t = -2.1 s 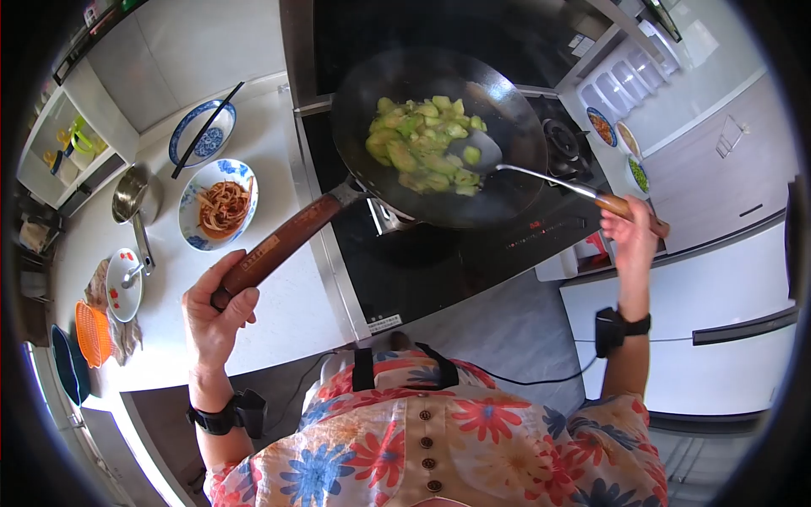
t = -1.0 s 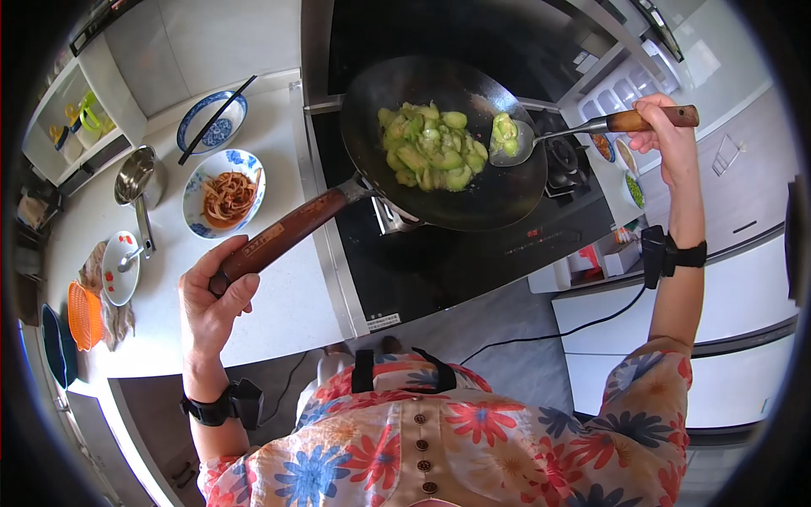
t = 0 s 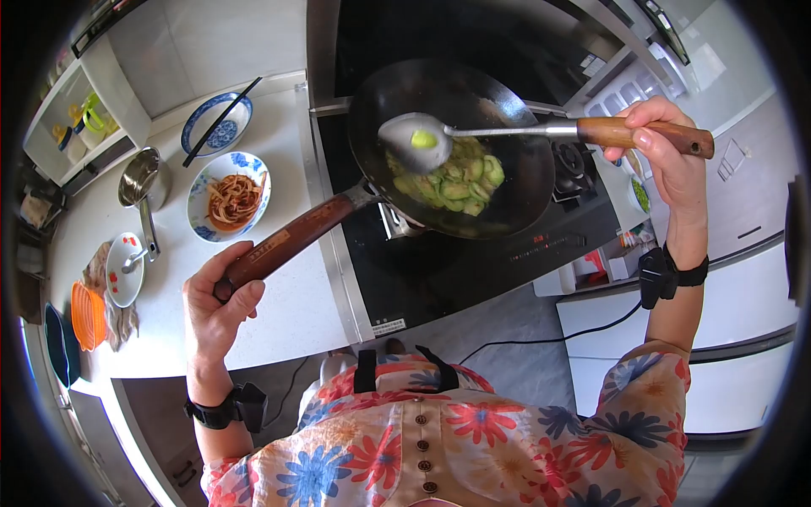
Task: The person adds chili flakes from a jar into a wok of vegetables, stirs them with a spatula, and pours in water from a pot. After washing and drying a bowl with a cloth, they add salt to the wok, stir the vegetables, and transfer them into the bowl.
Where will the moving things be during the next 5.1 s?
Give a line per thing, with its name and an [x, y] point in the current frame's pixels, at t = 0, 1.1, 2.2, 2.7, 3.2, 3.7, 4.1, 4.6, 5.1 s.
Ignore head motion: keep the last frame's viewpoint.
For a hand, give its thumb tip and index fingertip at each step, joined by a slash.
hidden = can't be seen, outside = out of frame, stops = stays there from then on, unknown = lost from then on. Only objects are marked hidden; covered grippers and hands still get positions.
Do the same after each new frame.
metal spatula with wooden handle: [539, 131] [597, 161] [557, 190] [557, 197] [557, 181] [558, 187] [555, 189] [587, 153] [593, 145]
small steel saucepan: [143, 181] [144, 181] [141, 180] [126, 148] [380, 96] [444, 107] [423, 95] [164, 123] [116, 179]
left hand: [264, 284]/[250, 247] [159, 232]/[146, 217] [148, 233]/[151, 235] [114, 283]/[120, 257] [372, 265]/[360, 236] [435, 218]/[420, 212] [423, 215]/[413, 216] [142, 270]/[151, 241] [123, 249]/[127, 244]
right hand: [633, 131]/[626, 123] [672, 154]/[665, 151] [633, 206]/[624, 204] [639, 204]/[629, 200] [632, 193]/[621, 188] [633, 196]/[623, 192] [629, 195]/[618, 192] [643, 167]/[636, 162] [664, 134]/[658, 133]

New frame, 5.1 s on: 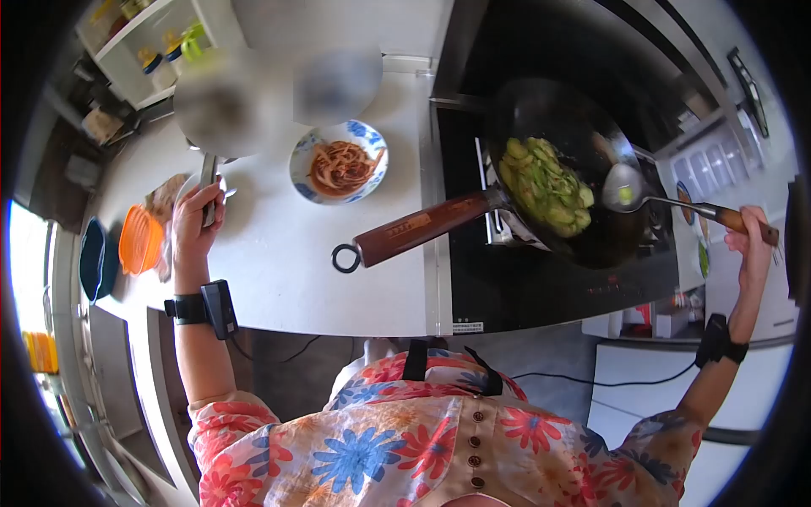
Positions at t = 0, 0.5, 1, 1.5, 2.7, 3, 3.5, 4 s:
metal spatula with wooden handle: [687, 205] [653, 169] [652, 223] [654, 219] [590, 235] stops
small steel saucepan: [215, 114] [247, 103] [247, 112] stops
left hand: [213, 185]/[219, 182] [249, 151]/[250, 159] [246, 181]/[247, 177] [290, 238]/[294, 222] [340, 397]/[339, 384] [259, 438]/[259, 429] [196, 382]/[198, 371] [143, 285]/[131, 268]
right hand: [744, 212]/[739, 210] [706, 184]/[702, 180] [723, 237]/[714, 234] [711, 245]/[705, 242] [594, 337]/[603, 315] [445, 394]/[441, 384] [330, 347]/[326, 339] [236, 319]/[230, 315]

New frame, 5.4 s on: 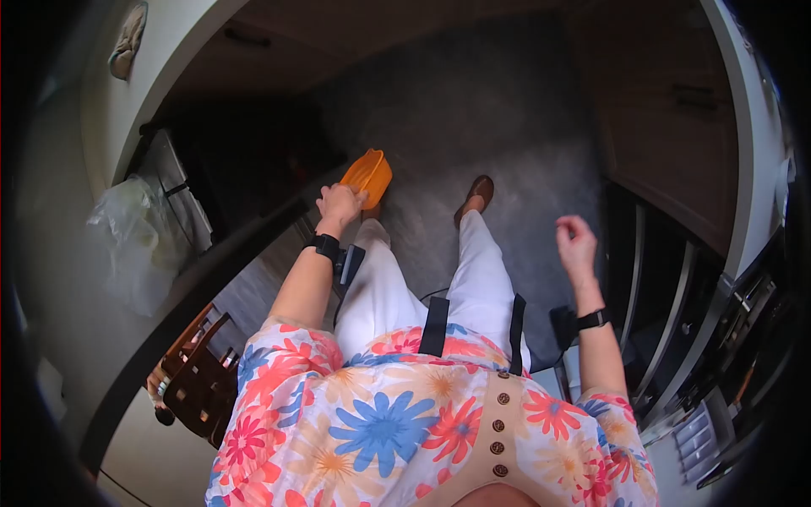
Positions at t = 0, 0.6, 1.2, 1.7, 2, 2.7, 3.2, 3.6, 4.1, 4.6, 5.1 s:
orange plastic basket: [367, 179] [352, 153] [350, 173] [300, 170] [294, 153] [291, 157] [309, 140] hidden hidden hidden hidden
black mesh rack basket with red liner: hidden [310, 152] [348, 115] [348, 115] [348, 115] [348, 115] [348, 107] [338, 138] [308, 142] [281, 150] hidden
left hand: [364, 198]/[356, 197] [347, 154]/[349, 156] [353, 200]/[350, 200] [305, 197]/[302, 198] [313, 167]/[303, 162] [324, 169]/[317, 162] [390, 132]/[394, 119] [372, 208]/[376, 194] [325, 171]/[312, 156] [311, 188]/[303, 175] [307, 198]/[304, 188]
right hand: [563, 226]/[561, 222] [418, 282]/[421, 274] [428, 242]/[431, 237] [430, 276]/[432, 272] [432, 274]/[434, 272] [433, 276]/[434, 274] [434, 279]/[435, 278] [433, 279]/[433, 278] [434, 278]/[434, 277] [439, 270]/[439, 269] [516, 242]/[514, 240]

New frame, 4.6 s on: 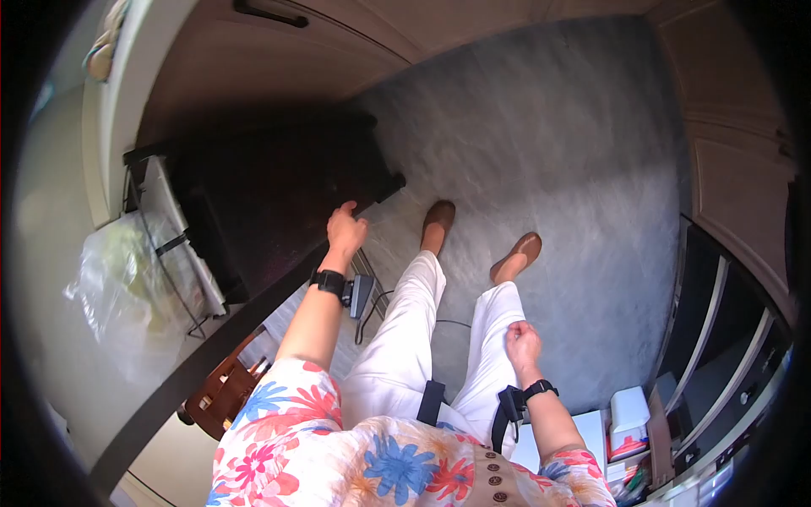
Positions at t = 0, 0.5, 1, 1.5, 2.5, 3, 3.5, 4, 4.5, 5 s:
left hand: [361, 222]/[353, 204] [356, 241]/[352, 225] outside unknown
right hand: [513, 331]/[512, 330] [615, 320]/[613, 316] unknown

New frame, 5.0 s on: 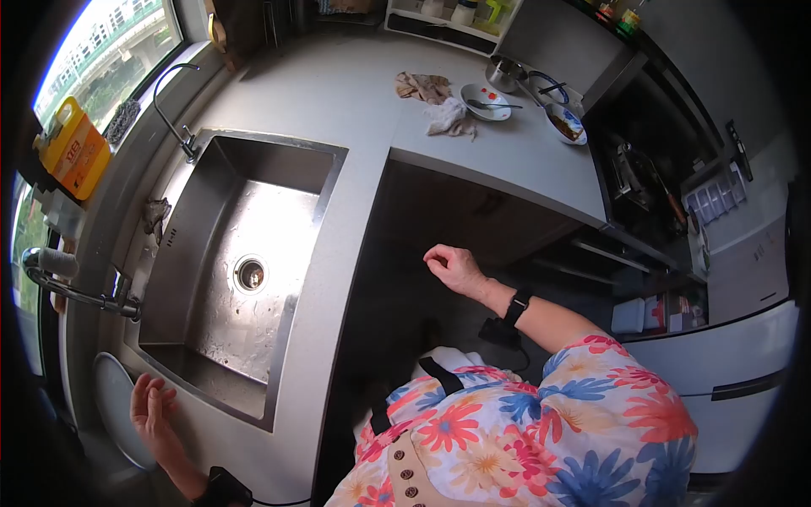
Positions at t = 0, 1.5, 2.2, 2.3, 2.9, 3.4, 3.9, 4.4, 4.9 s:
metal spatula with wooden handle: [667, 190] [667, 190] [667, 190] [667, 190] [705, 181] [697, 176] [687, 185] [686, 204] [688, 191]
left hand: [150, 389]/[146, 375] [562, 45]/[563, 24] [622, 141]/[617, 138] [626, 144]/[622, 142] [639, 153]/[632, 144] stops
right hand: [431, 262]/[429, 260] [579, 224]/[576, 224] [673, 233]/[679, 225] [676, 214]/[683, 200] [717, 172]/[716, 174] [711, 175]/[709, 175] [710, 184]/[707, 184] [708, 204]/[704, 207] [704, 189]/[702, 190]

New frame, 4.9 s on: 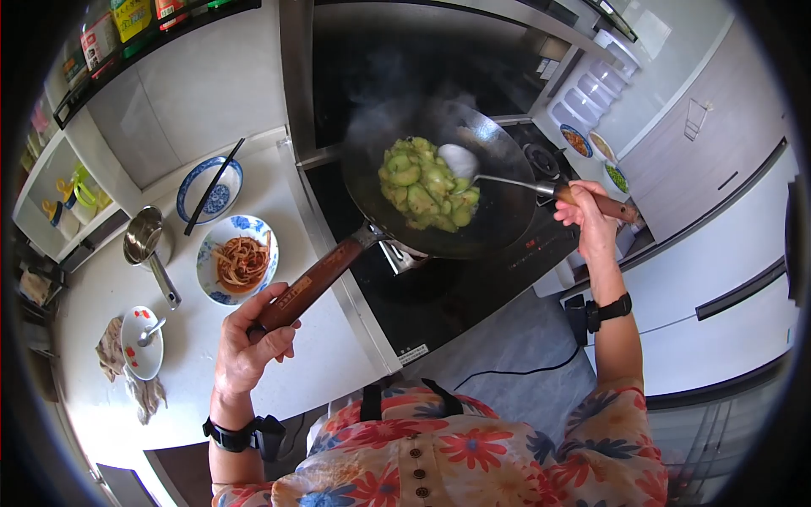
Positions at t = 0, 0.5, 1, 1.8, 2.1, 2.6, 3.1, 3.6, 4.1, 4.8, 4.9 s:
metal spatula with wooden handle: [537, 188] [532, 212] [518, 199] [517, 204] [535, 199] [523, 195] [526, 203] [521, 199] [529, 182] [531, 151] [523, 164]
small steel saucepan: [147, 240] [147, 240] [147, 240] [153, 249] [143, 214] [348, 132] [418, 138] [373, 121] [146, 201] [130, 260] [131, 261]
left hand: [293, 333]/[284, 289] [280, 336]/[273, 290] [176, 295]/[155, 283] [164, 301]/[169, 303] [148, 316]/[154, 304] [347, 270]/[348, 255] [406, 249]/[394, 249] [375, 256]/[371, 251] [149, 328]/[157, 307] [135, 313]/[141, 307] [137, 310]/[144, 305]
right hand: [578, 187]/[572, 184] [581, 212]/[575, 215] [569, 202]/[563, 202] [572, 206]/[565, 204] [586, 205]/[580, 201] [584, 200]/[575, 196] [585, 205]/[576, 201] [581, 203]/[573, 198] [577, 187]/[574, 180] [569, 157]/[567, 151] [553, 167]/[551, 161]

